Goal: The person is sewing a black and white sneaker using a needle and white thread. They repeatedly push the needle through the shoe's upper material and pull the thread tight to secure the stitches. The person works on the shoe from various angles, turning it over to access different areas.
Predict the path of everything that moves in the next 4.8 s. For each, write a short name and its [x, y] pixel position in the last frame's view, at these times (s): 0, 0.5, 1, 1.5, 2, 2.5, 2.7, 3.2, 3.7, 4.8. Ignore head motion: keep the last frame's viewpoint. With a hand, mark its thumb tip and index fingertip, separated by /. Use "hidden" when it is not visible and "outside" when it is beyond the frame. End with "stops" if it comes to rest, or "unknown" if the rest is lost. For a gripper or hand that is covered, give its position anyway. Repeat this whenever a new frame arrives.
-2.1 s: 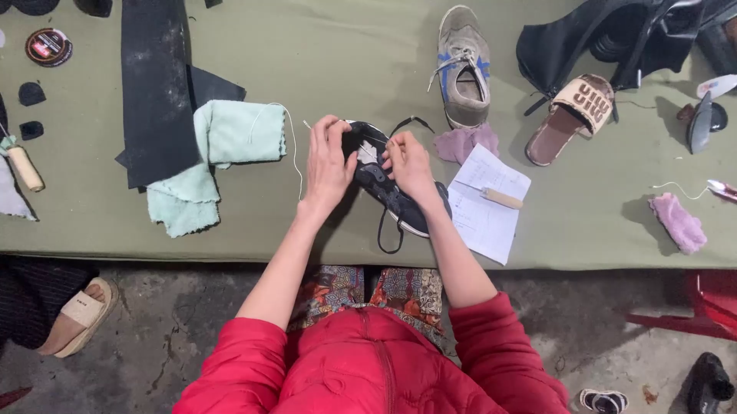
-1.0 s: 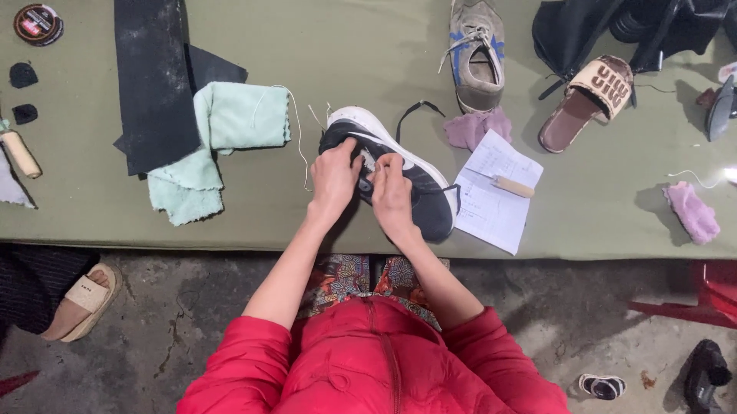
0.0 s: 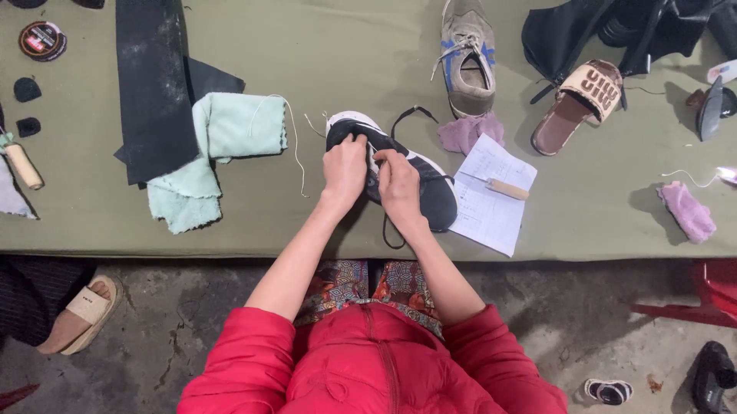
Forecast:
white sewing thread: [372, 155] [364, 150] [357, 151] [357, 153] [356, 152] [356, 153] [355, 154] [358, 154] [353, 153] [354, 145]
left hand: [355, 148]/[361, 147] [349, 156]/[354, 153] [352, 157]/[355, 156] [351, 157]/[353, 156] [339, 159]/[348, 152] [333, 162]/[340, 149] [338, 156]/[340, 145] [352, 147]/[352, 143] [342, 151]/[346, 149] [351, 152]/[355, 150]
right hand: [389, 161]/[376, 158] [377, 162]/[368, 154] [361, 164]/[361, 150] [360, 163]/[361, 155] [366, 160]/[360, 160] [367, 162]/[362, 162] [360, 162]/[355, 163] [361, 164]/[355, 163] [365, 163]/[359, 153] [357, 146]/[358, 146]

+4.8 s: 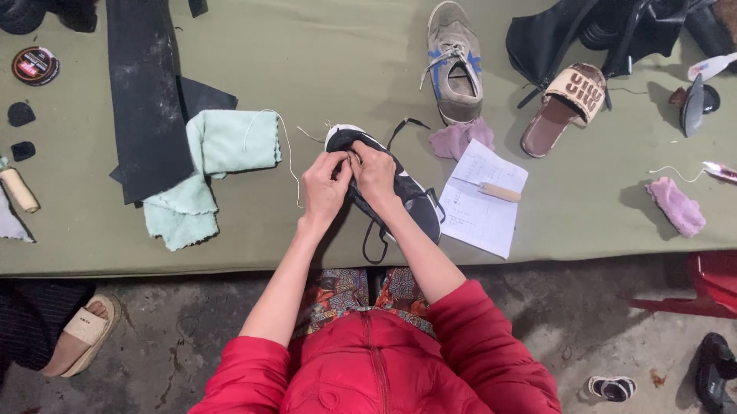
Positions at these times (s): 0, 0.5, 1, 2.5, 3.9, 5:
black and white sneaker: [383, 185] [385, 185] [382, 186] [380, 185] [361, 177] [358, 194]
white sewing thread: [349, 154] [349, 155] [356, 158] [350, 157] [349, 136] [348, 156]
left hand: [346, 161]/[350, 159] [340, 162]/[345, 156] [337, 163]/[340, 145] [346, 152]/[349, 149] [346, 126]/[346, 126] [344, 147]/[343, 147]
right hand: [351, 155]/[353, 155] [354, 149]/[352, 149] [368, 159]/[358, 153] [358, 166]/[354, 162] [371, 156]/[373, 131] [356, 169]/[361, 154]

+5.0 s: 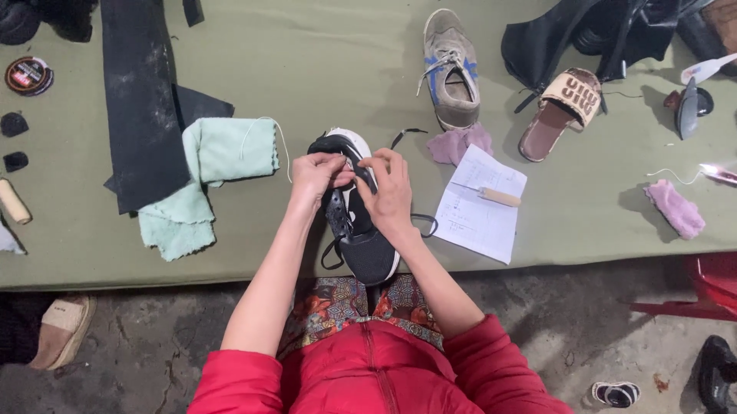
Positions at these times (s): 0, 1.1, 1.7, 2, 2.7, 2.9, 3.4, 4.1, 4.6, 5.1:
white sewing thread: [349, 167] [353, 162] [361, 164] [366, 153] [362, 157] [362, 156] [361, 150] [360, 152] [356, 146] [357, 166]
left hand: [345, 158]/[344, 157] [350, 156]/[351, 156] [349, 162]/[357, 153] [358, 153]/[364, 149] [353, 157]/[358, 155] stops
right hand: [358, 180]/[363, 165] [361, 168]/[361, 164] [368, 163]/[368, 161] [370, 160]/[370, 157] [367, 155]/[368, 154] [364, 154]/[365, 153] [365, 154]/[367, 152] [365, 152]/[369, 151] [360, 144]/[362, 146] [369, 145]/[370, 142]

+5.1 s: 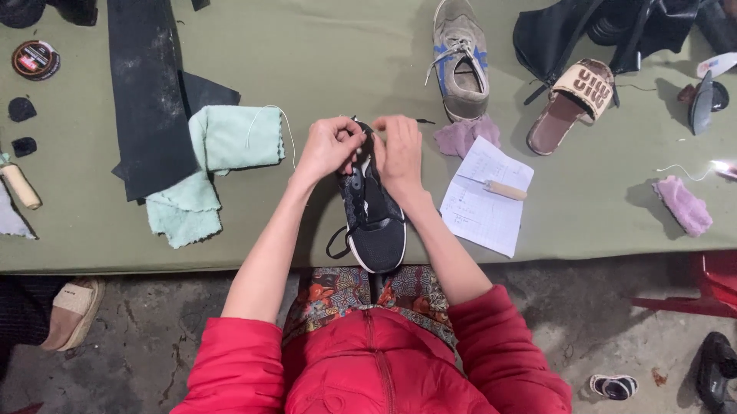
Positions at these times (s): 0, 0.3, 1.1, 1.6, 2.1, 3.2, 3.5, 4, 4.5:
white sewing thread: [363, 155] [352, 147] [354, 148] [348, 161] [367, 161] [363, 163] stops
left hand: [361, 140]/[363, 142] [355, 141]/[359, 142] [351, 144]/[352, 144] [340, 160]/[341, 161] [360, 160]/[362, 157] [360, 168]/[363, 164] [362, 171]/[363, 168] [360, 168]/[360, 168] [350, 157]/[354, 154]
right hand: [375, 134]/[376, 131] [361, 162]/[368, 152] [371, 157]/[375, 155] [355, 162]/[360, 162] [372, 160]/[372, 160] [365, 157]/[366, 166] [363, 158]/[363, 162] [365, 158]/[363, 159] [367, 152]/[364, 157]

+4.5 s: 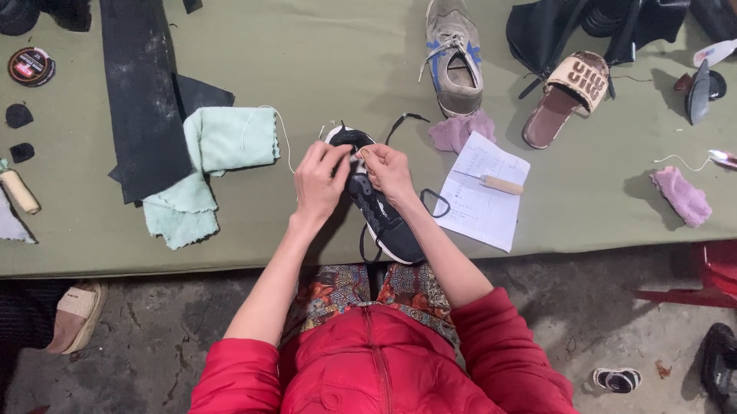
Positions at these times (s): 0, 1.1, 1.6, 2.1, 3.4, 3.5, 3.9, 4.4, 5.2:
white sewing thread: [356, 156] [353, 146] [354, 145] [350, 136] [347, 139] [348, 141] [350, 151] [347, 160] [386, 167]
left hand: [345, 154]/[349, 151] [342, 145]/[342, 144] [348, 140]/[347, 137] [348, 137]/[340, 137] [341, 134]/[343, 124] [340, 134]/[343, 125] [310, 142]/[328, 117] [335, 163]/[327, 126] [337, 135]/[352, 121]
right hand: [363, 150]/[359, 155] [360, 154]/[359, 156] [369, 161]/[360, 126] [365, 159]/[363, 124] [353, 144]/[352, 145] [359, 139]/[354, 141] [373, 126]/[366, 140] [370, 142]/[367, 154] [404, 158]/[409, 169]

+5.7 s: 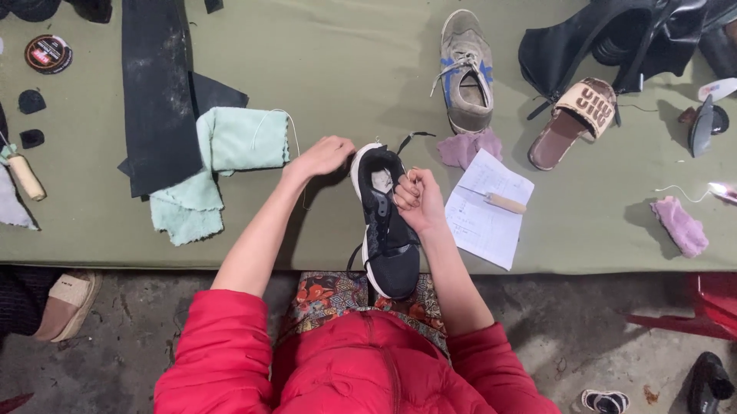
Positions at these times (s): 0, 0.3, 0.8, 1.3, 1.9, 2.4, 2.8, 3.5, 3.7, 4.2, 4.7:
white sewing thread: [403, 175] [400, 177] [396, 177] [394, 172] [380, 186] [378, 186] [354, 153] [361, 156] [354, 151] [354, 144] [351, 145]
left hand: [351, 147]/[352, 161] [346, 173]/[342, 178] [361, 153]/[356, 123] [330, 131]/[337, 115] [342, 166]/[343, 163] [342, 168]/[346, 164] [337, 148]/[342, 147] [353, 143]/[331, 144] [344, 130]/[326, 137] [362, 90]/[354, 108] [358, 96]/[350, 105]
right hand: [413, 170]/[417, 180] [416, 168]/[418, 178] [412, 169]/[412, 180] [392, 184]/[394, 194] [386, 191]/[386, 200] [389, 188]/[389, 198] [396, 187]/[399, 197] [395, 183]/[396, 193] [395, 184]/[395, 193] [400, 175]/[397, 186] [413, 191]/[416, 204]

